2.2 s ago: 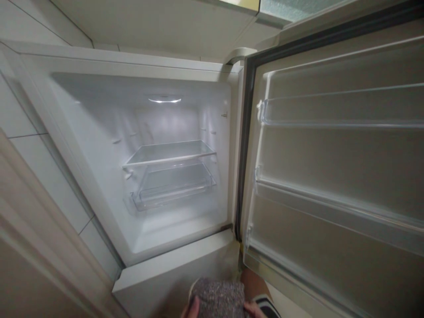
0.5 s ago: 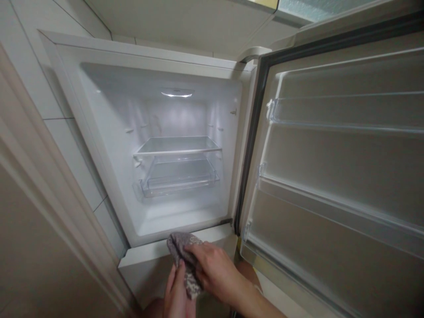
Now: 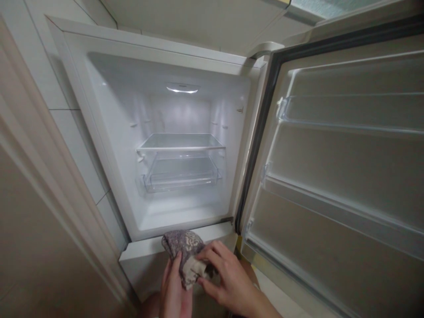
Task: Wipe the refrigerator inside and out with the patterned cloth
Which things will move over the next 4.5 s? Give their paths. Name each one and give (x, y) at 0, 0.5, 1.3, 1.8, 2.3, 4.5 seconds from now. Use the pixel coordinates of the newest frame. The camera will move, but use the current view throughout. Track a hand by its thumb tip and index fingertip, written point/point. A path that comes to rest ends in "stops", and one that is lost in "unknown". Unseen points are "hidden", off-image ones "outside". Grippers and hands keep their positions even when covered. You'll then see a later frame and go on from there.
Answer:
patterned cleaning cloth: (187, 254) (187, 254) (186, 258) (187, 257) (183, 254) (173, 198)
left hand: (184, 251)/(182, 249) (186, 249)/(188, 252) (185, 259)/(186, 258) (187, 254)/(188, 253) (185, 267)/(181, 258) (156, 235)/(166, 217)
right hand: (201, 279)/(195, 263) (199, 269)/(200, 272) (193, 276)/(192, 272) (199, 273)/(195, 276) (196, 286)/(195, 269) (162, 193)/(164, 192)

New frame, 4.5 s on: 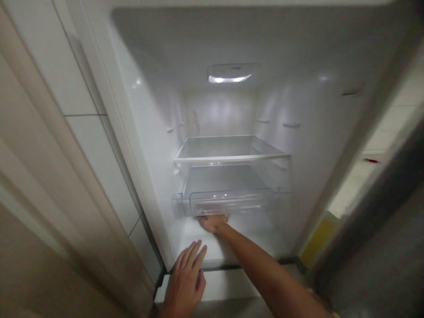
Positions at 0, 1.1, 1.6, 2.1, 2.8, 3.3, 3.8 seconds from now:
patterned cleaning cloth: (211, 218) hidden hidden (190, 229) (239, 236) (216, 229) (197, 224)

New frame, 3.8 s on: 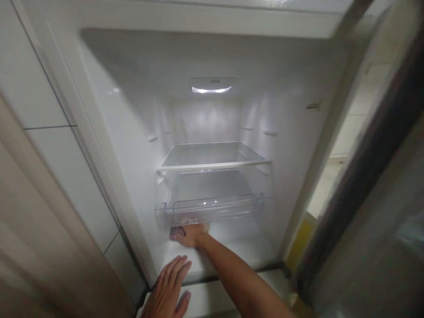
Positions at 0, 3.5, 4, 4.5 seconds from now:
patterned cleaning cloth: (185, 231) hidden hidden (284, 305)
clear plastic fridge drawer: (211, 198) outside (217, 258) (214, 231)
left hand: (185, 285)/(190, 263) outside (201, 307)/(216, 277) (202, 254)/(212, 239)

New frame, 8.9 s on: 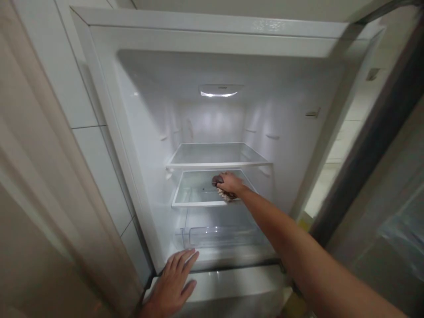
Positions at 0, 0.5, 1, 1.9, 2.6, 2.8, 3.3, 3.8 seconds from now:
patterned cleaning cloth: (224, 187) (229, 173) (189, 180) (184, 189) (172, 192) (170, 193) (137, 175) (151, 216)
left hand: (191, 276)/(198, 254) (190, 266)/(198, 255) (192, 268)/(199, 256) (190, 275)/(198, 255) (192, 280)/(199, 254) stops
right hand: (218, 185)/(219, 179) (225, 168)/(226, 165) (182, 175)/(182, 174) (188, 178)/(187, 174) (173, 178)/(173, 173) (171, 180)/(171, 175) (124, 178)/(131, 154) (144, 222)/(142, 203)

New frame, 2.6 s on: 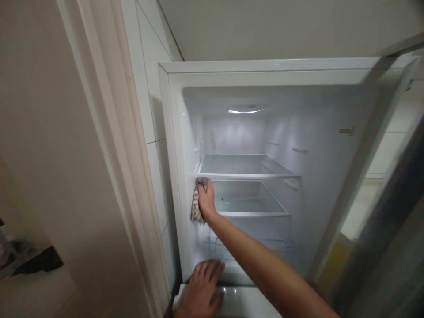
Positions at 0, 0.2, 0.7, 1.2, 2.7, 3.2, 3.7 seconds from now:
patterned cleaning cloth: (199, 200) (198, 200) (179, 183) (184, 220) (208, 86) (182, 168) (185, 247)
left hand: (217, 292)/(224, 265) (217, 290)/(223, 265) (216, 288)/(221, 267) (218, 290)/(221, 270) (213, 287)/(223, 265) (222, 313)/(223, 288) (220, 314)/(219, 282)
right hand: (200, 186)/(200, 182) (200, 188)/(199, 183) (169, 184)/(176, 164) (178, 226)/(177, 208) (174, 68)/(185, 56) (164, 194)/(159, 181) (177, 264)/(180, 266)

